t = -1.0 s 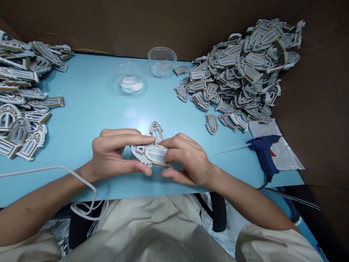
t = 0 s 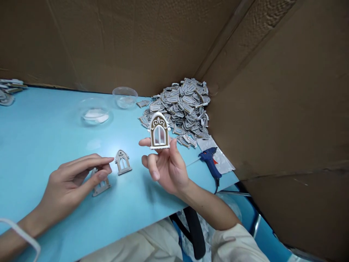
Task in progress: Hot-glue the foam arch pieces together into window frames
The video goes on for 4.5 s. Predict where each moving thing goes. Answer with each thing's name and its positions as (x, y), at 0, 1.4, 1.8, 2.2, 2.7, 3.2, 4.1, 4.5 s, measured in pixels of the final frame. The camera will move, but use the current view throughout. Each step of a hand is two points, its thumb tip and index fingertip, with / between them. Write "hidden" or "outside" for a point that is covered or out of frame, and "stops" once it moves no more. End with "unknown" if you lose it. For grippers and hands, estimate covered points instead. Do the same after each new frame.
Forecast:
white and gold arched foam window: (159, 132) (110, 182) (106, 178) (109, 180) (106, 179) (113, 180) (120, 183) (120, 182)
left hand: (109, 170)/(114, 162) (116, 201)/(120, 164) (114, 186)/(112, 160) (119, 197)/(120, 162) (109, 187)/(110, 163) (119, 198)/(122, 164) (127, 197)/(132, 167) (127, 196)/(132, 167)
right hand: (169, 136)/(151, 140) (115, 204)/(106, 180) (112, 199)/(103, 178) (117, 200)/(109, 181) (110, 197)/(105, 180) (117, 180)/(113, 171) (118, 182)/(121, 176) (119, 180)/(122, 175)

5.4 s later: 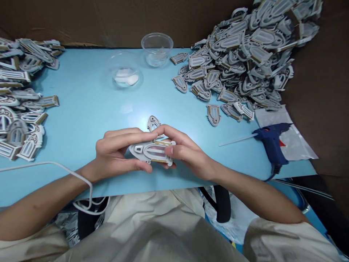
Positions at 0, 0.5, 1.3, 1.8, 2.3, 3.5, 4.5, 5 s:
white and gold arched foam window: (152, 151) (151, 145) (157, 144) (156, 149) (153, 148) (92, 94) (100, 53) (100, 53)
small gray foam arch frame: (154, 124) (154, 124) (154, 124) (154, 124) (154, 124) (153, 129) (153, 134) (152, 135)
left hand: (158, 172)/(166, 132) (156, 165)/(159, 127) (155, 159)/(144, 121) (152, 163)/(138, 118) (149, 163)/(131, 116) (93, 98)/(86, 97) (139, 151)/(136, 126) (109, 108)/(115, 110)
right hand: (160, 148)/(150, 142) (166, 142)/(152, 145) (167, 148)/(155, 140) (162, 152)/(153, 144) (163, 148)/(153, 145) (157, 130)/(155, 133) (155, 145)/(147, 116) (154, 119)/(151, 120)

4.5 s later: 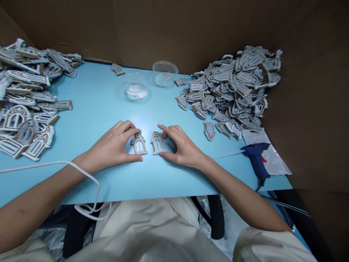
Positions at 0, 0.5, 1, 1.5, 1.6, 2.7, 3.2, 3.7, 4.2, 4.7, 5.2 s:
clear plastic window pane: hidden hidden hidden hidden hidden hidden hidden (161, 138) (156, 145) (159, 148) (159, 148)
left hand: (144, 158)/(143, 134) (122, 116)/(126, 118) (124, 119)/(128, 122) (130, 122)/(134, 125) (131, 122)/(135, 125) (128, 119)/(132, 122) (130, 121)/(134, 124) (156, 156)/(155, 127) (160, 154)/(159, 128) (146, 151)/(152, 155) (149, 160)/(157, 160)
right hand: (159, 153)/(155, 126) (161, 130)/(157, 130) (139, 116)/(138, 116) (144, 121)/(138, 116) (148, 117)/(140, 113) (146, 114)/(141, 112) (145, 116)/(143, 111) (162, 133)/(161, 131) (159, 142)/(157, 142) (156, 142)/(154, 142) (156, 142)/(155, 144)

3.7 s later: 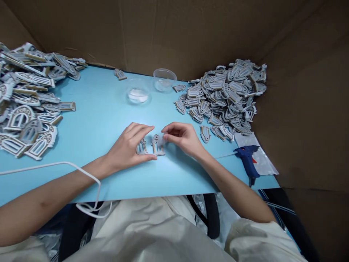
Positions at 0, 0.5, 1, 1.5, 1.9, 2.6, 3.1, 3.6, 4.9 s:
small gray foam arch frame: (142, 147) (142, 147) hidden hidden hidden (148, 153) (148, 154) (147, 151) (145, 152)
blue hot glue gun: (248, 158) (248, 158) (248, 158) (248, 158) (248, 158) (248, 158) (248, 158) (248, 158) (294, 165)
clear plastic window pane: (162, 139) (157, 145) (159, 149) (159, 149) (154, 147) (148, 153) (148, 154) hidden hidden
left hand: (156, 156)/(156, 129) (160, 154)/(159, 130) (148, 151)/(153, 155) (150, 160)/(158, 160) (152, 146)/(149, 150) (150, 166)/(149, 144) (150, 166)/(148, 145) (153, 172)/(160, 146) (151, 167)/(162, 151)
right hand: (163, 135)/(161, 133) (160, 143)/(157, 143) (156, 143)/(154, 143) (157, 143)/(155, 144) (154, 144)/(155, 139) (145, 149)/(144, 150) (144, 150)/(143, 150) (164, 155)/(162, 152) (284, 167)/(274, 167)

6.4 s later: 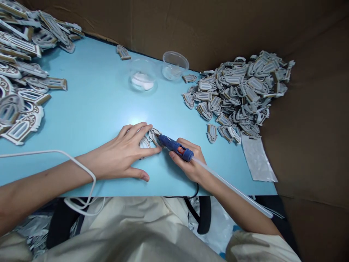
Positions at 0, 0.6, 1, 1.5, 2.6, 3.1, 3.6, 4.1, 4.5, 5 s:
small gray foam arch frame: (156, 138) (156, 138) (156, 139) (158, 140) (156, 132) (157, 131) (157, 131) (158, 131) (159, 133) (161, 130)
blue hot glue gun: (176, 147) (175, 148) (175, 147) (222, 128) (186, 138) (177, 138) (177, 137) (177, 138) (184, 129) (179, 133)
left hand: (150, 178)/(160, 149) (150, 180)/(161, 151) (149, 180)/(161, 151) (155, 162)/(161, 145) (160, 147)/(157, 125) (161, 143)/(156, 124) (162, 142)/(156, 125) (162, 142)/(156, 125) (163, 145)/(157, 126) (145, 157)/(140, 133)
right hand: (169, 150)/(180, 158) (168, 150)/(181, 158) (168, 151)/(181, 159) (221, 123)/(204, 129) (180, 142)/(188, 150) (171, 142)/(181, 149) (171, 142)/(182, 150) (171, 142)/(182, 150) (177, 130)/(181, 139) (175, 141)/(165, 146)

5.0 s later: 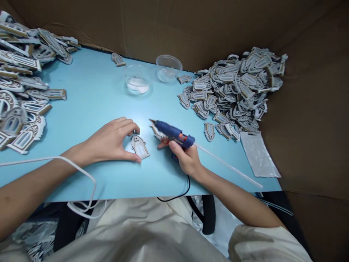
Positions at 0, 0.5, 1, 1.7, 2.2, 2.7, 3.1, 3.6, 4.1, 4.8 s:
small gray foam arch frame: (158, 132) (162, 126) stops
small gray foam arch frame: (140, 147) (139, 141) (138, 141) (138, 141) (137, 141) (143, 146) (137, 140) stops
blue hot glue gun: (173, 134) (164, 150) (162, 150) (162, 150) (162, 149) (199, 128) (196, 128) (161, 143) stops
left hand: (143, 159)/(138, 136) (150, 154)/(140, 135) (151, 155)/(140, 134) (150, 154)/(140, 134) (150, 154)/(139, 134) (147, 155)/(148, 132) (144, 156)/(148, 131) (148, 150)/(142, 130) (149, 151)/(141, 130) (150, 148)/(142, 130)
right hand: (170, 141)/(162, 147) (160, 155)/(170, 162) (158, 154)/(170, 161) (159, 153)/(171, 161) (159, 154)/(170, 161) (189, 134)/(183, 133) (189, 134)/(182, 136) (157, 147)/(168, 155) stops

